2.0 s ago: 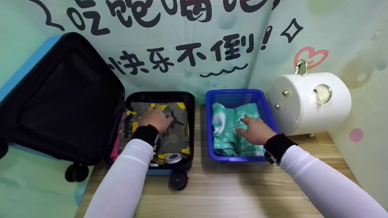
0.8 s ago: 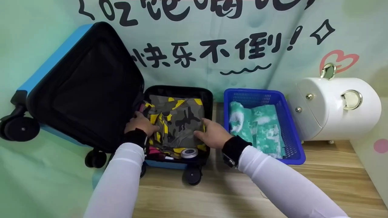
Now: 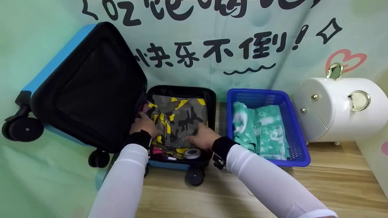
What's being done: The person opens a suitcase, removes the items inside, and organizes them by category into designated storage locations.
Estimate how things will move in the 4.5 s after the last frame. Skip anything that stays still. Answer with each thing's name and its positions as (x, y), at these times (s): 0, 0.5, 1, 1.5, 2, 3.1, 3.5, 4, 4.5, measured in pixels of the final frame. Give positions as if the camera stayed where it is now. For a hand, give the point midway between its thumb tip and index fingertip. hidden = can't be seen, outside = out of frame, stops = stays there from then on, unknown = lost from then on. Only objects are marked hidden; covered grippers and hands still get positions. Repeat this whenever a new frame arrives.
gray and yellow camouflage garment: (178, 123) (178, 122) (178, 122) (178, 122) (178, 122) (177, 121) (179, 118) (183, 113) (191, 105)
left hand: (149, 116) (150, 116) (150, 116) (153, 115) (153, 115) (149, 113) (151, 109) (154, 103) (163, 95)
right hand: (192, 125) (191, 127) (192, 127) (192, 127) (187, 126) (192, 120) (194, 114) (199, 109) (211, 101)

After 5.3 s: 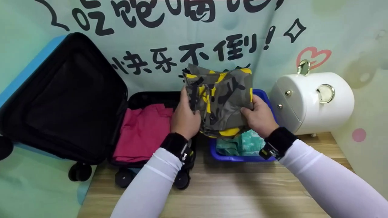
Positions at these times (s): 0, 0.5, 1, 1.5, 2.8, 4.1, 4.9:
gray and yellow camouflage garment: (219, 102) (246, 107) (251, 117) (250, 121) (248, 124) (244, 125) (243, 125)
left hand: (190, 93) (215, 99) (223, 107) (224, 112) (223, 119) (222, 125) (223, 123)
right hand: (240, 99) (264, 106) (268, 114) (267, 118) (266, 124) (262, 130) (262, 130)

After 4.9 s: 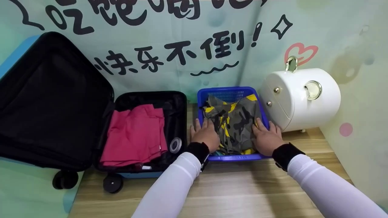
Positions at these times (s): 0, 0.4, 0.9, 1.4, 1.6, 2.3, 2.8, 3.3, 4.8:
left hand: (212, 122) (212, 117) (186, 107) (140, 111) (128, 116) (118, 128) (115, 130) (110, 131) (120, 128)
right hand: (252, 128) (251, 125) (232, 117) (197, 118) (181, 120) (156, 130) (153, 142) (153, 143) (148, 145)

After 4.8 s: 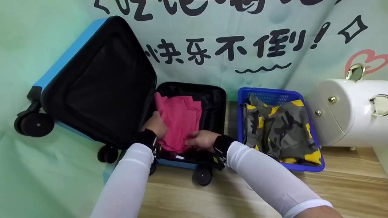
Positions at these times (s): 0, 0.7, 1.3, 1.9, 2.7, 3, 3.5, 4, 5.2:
folded pink garment: (178, 122) (184, 120) (187, 119) (189, 119) (196, 113) (206, 106) (242, 94) (291, 97) (292, 125)
left hand: (160, 115) (170, 114) (177, 115) (180, 114) (182, 103) (190, 97) (224, 89) (271, 93) (269, 115)
right hand: (184, 135) (191, 130) (191, 136) (195, 134) (207, 125) (217, 119) (251, 110) (298, 116) (308, 136)

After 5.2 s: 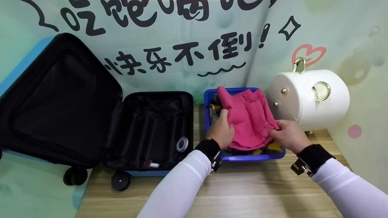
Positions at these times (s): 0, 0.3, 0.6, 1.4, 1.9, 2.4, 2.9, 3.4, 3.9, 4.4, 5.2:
folded pink garment: (249, 119) (245, 120) (243, 120) (240, 121) (239, 123) (238, 123) (242, 123) stops
left hand: (231, 112) (225, 115) (223, 111) (221, 119) (223, 121) (222, 122) (223, 122) (209, 115) (180, 118) (175, 124) unknown
right hand: (267, 127) (269, 127) (270, 119) (262, 128) (260, 131) (259, 133) (258, 133) (268, 119) (295, 92) (294, 87) (294, 89)

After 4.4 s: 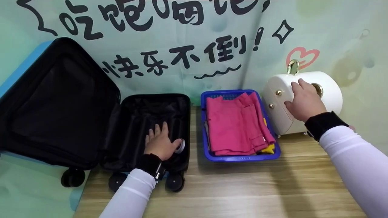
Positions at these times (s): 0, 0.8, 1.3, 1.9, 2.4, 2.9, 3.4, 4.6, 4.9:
right hand: (288, 89) (287, 91) (289, 93) (294, 96) (288, 91) (288, 91) (293, 94) (302, 96) (303, 94)

